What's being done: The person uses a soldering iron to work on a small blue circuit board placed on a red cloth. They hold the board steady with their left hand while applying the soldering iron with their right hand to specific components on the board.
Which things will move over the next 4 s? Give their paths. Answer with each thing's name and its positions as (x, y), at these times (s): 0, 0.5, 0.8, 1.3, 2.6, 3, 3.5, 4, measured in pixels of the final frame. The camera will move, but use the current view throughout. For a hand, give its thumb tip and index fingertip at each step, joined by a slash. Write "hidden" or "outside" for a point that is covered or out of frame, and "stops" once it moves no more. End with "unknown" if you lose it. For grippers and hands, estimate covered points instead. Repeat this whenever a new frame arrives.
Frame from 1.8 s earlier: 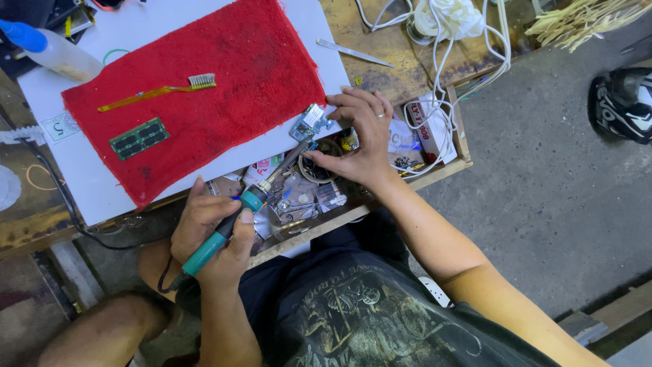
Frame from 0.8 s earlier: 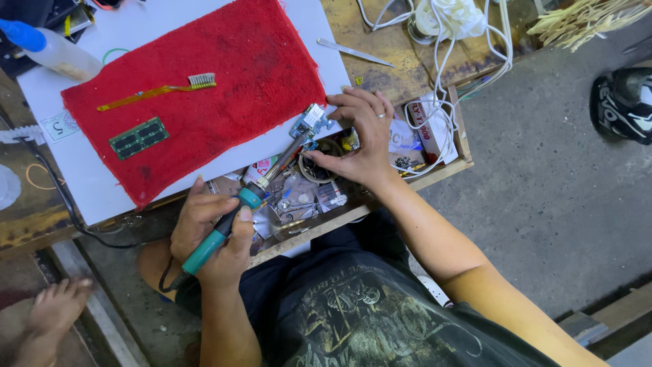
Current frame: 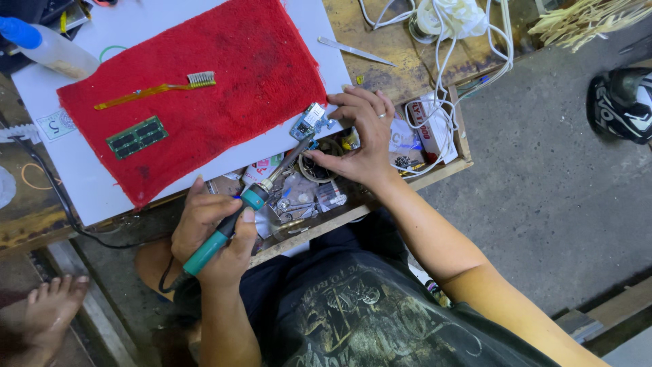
teal-handled soldering iron: (255, 199) (258, 201) (262, 201) (263, 201) stops
left hand: (247, 208)/(232, 204) (255, 213)/(241, 210) (259, 213)/(244, 211) (261, 214)/(247, 212) (262, 213)/(248, 211) (262, 213)/(248, 211) (264, 214)/(251, 210) (267, 215)/(253, 213)

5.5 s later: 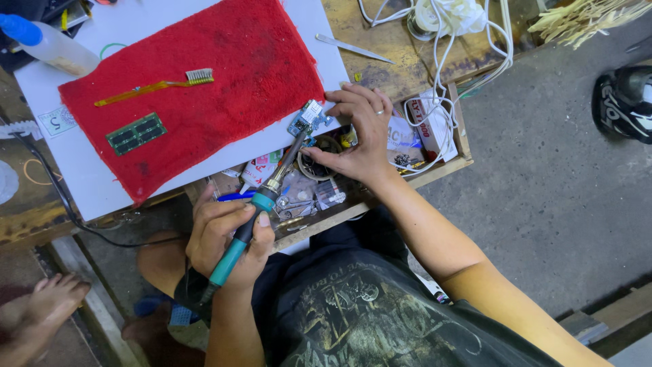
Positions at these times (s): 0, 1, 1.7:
teal-handled soldering iron: (263, 200) (250, 212) (110, 242)
small blue circuit board: (309, 120) (309, 119) (312, 95)
left hand: (262, 214)/(249, 213) (241, 227)/(225, 224) (98, 273)/(83, 264)
right hand: (307, 148)/(332, 112) (309, 148)/(334, 110) (318, 124)/(339, 75)

